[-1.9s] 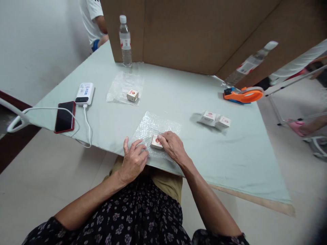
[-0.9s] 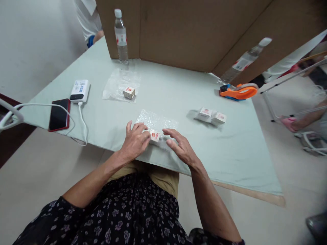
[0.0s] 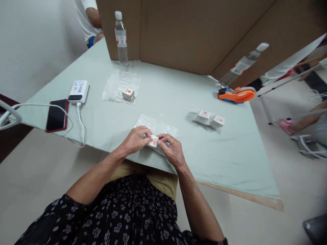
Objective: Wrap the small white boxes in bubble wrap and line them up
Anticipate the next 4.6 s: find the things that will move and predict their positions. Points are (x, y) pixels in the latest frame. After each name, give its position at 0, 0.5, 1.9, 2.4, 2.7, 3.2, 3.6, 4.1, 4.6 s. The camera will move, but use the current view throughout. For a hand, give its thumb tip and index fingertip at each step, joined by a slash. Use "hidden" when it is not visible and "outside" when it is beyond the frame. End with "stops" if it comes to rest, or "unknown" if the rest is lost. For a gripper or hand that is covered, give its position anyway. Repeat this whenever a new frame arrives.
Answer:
clear bubble wrap sheet: (156, 132) (157, 134) (161, 135) (164, 137) (163, 136) (163, 136) (158, 134) (156, 134) (155, 133)
left hand: (149, 139)/(150, 141) (150, 139)/(152, 137) (146, 136)/(146, 136) (151, 141)/(152, 142) (154, 143)/(155, 142) (155, 143)/(155, 143) (155, 143)/(154, 143) (154, 144)/(156, 143) (154, 143)/(156, 133)
right hand: (158, 141)/(160, 146) (166, 142)/(166, 138) (150, 145)/(149, 141) (170, 151)/(173, 145) (169, 147)/(177, 140) (167, 143)/(171, 151) (162, 141)/(162, 146) (159, 143)/(154, 144) (158, 148)/(154, 144)

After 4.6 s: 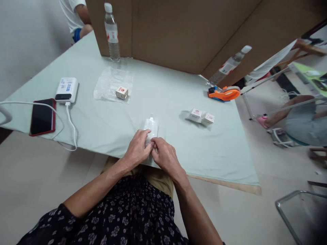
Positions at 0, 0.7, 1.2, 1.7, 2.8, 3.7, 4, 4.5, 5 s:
clear bubble wrap sheet: (151, 132) (151, 135) (152, 139) stops
left hand: (150, 142)/(151, 132) (150, 143)/(156, 136) (150, 142)/(154, 136) (148, 140)/(151, 129) (148, 144)/(150, 131) (149, 143)/(152, 136) (149, 142)/(151, 137) stops
right hand: (154, 147)/(149, 142) (152, 127)/(156, 130) (153, 127)/(154, 132) (153, 137)/(149, 138) (151, 141)/(149, 139) (155, 138)/(150, 136) (154, 138)/(149, 137) (153, 134)/(152, 134) (155, 136)/(151, 138)

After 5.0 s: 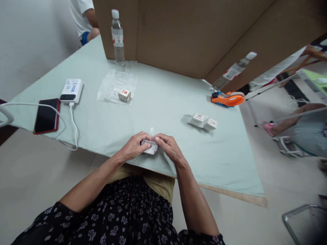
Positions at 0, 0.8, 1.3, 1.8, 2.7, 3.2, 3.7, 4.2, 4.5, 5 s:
small white box with red logo: (150, 147) (148, 146) (145, 148) (149, 148) (150, 147) (157, 148) (175, 133) (184, 115) stops
clear bubble wrap sheet: (150, 145) (148, 145) (145, 147) (149, 148) (150, 147) (157, 148) (174, 133) (183, 116) stops
left hand: (149, 145)/(152, 143) (150, 144)/(152, 130) (142, 157)/(152, 137) (147, 151)/(151, 139) (150, 147)/(152, 142) (158, 148)/(158, 142) (178, 131)/(175, 128) (186, 111)/(183, 110) (172, 116)/(171, 109) (128, 95)/(123, 87)
right hand: (155, 139)/(151, 142) (153, 138)/(151, 141) (149, 146)/(145, 146) (154, 141)/(151, 142) (157, 143)/(152, 142) (157, 157)/(164, 137) (188, 151)/(194, 139) (192, 155)/(194, 149) stops

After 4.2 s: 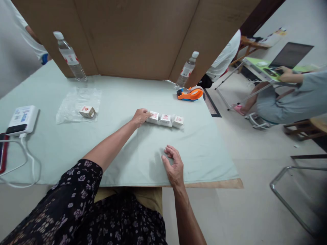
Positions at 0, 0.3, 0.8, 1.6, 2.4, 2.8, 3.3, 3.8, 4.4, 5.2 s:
small white box with red logo: (87, 112) (87, 112) (90, 109) (138, 149) (123, 150) (122, 149) (121, 149) (120, 146) (117, 147) (118, 155)
clear bubble wrap sheet: (79, 105) (79, 105) (79, 105) (82, 105) (117, 147) (117, 147) (116, 148) (117, 145) (118, 135) (122, 140)
left hand: (152, 114)/(150, 112) (139, 121)/(138, 114) (91, 110)/(84, 103) (79, 118)/(85, 114) (116, 173)/(120, 171) (110, 174)/(114, 173) (109, 173)/(112, 174) (108, 165)/(109, 167) (112, 146)/(111, 147) (115, 150)/(115, 153)
right hand: (164, 156)/(165, 149) (165, 155)/(165, 150) (164, 153)/(165, 149) (131, 151)/(137, 142) (118, 156)/(121, 144) (119, 157)/(118, 144) (117, 157)/(117, 144) (118, 153)/(117, 141) (119, 154)/(122, 145) (120, 162)/(114, 156)

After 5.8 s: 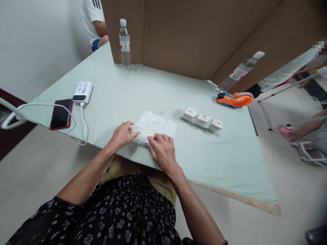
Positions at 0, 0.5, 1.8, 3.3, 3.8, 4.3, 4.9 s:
clear bubble wrap sheet: (153, 128) (156, 127) (160, 132) (154, 126) (154, 130) (155, 129) (153, 139)
left hand: (138, 132)/(134, 126) (141, 133)/(137, 135) (152, 144)/(153, 142) (154, 144)/(156, 132) (153, 145)/(157, 132) (155, 145)/(161, 140) (152, 143)/(151, 131)
right hand: (149, 144)/(148, 140) (150, 142)/(148, 140) (164, 143)/(170, 138) (160, 144)/(150, 147) (163, 133)/(165, 130) (157, 126)/(162, 130) (156, 140)/(153, 139)

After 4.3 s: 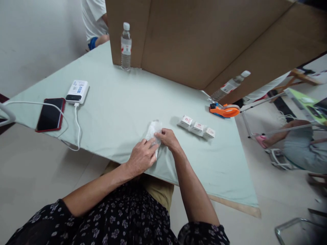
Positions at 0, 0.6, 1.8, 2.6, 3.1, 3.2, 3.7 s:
clear bubble wrap sheet: (153, 135) (152, 145) stops
left hand: (153, 152)/(159, 147) (150, 150)/(150, 137) (153, 149)/(153, 142) (153, 145)/(151, 132) (152, 142)/(152, 133) (152, 142)/(152, 133) (150, 145)/(153, 139)
right hand: (155, 132)/(160, 136) (155, 147)/(151, 146) (154, 148)/(154, 145) (158, 139)/(156, 141) (155, 138)/(155, 137) (156, 137)/(155, 138) (155, 143)/(152, 144)

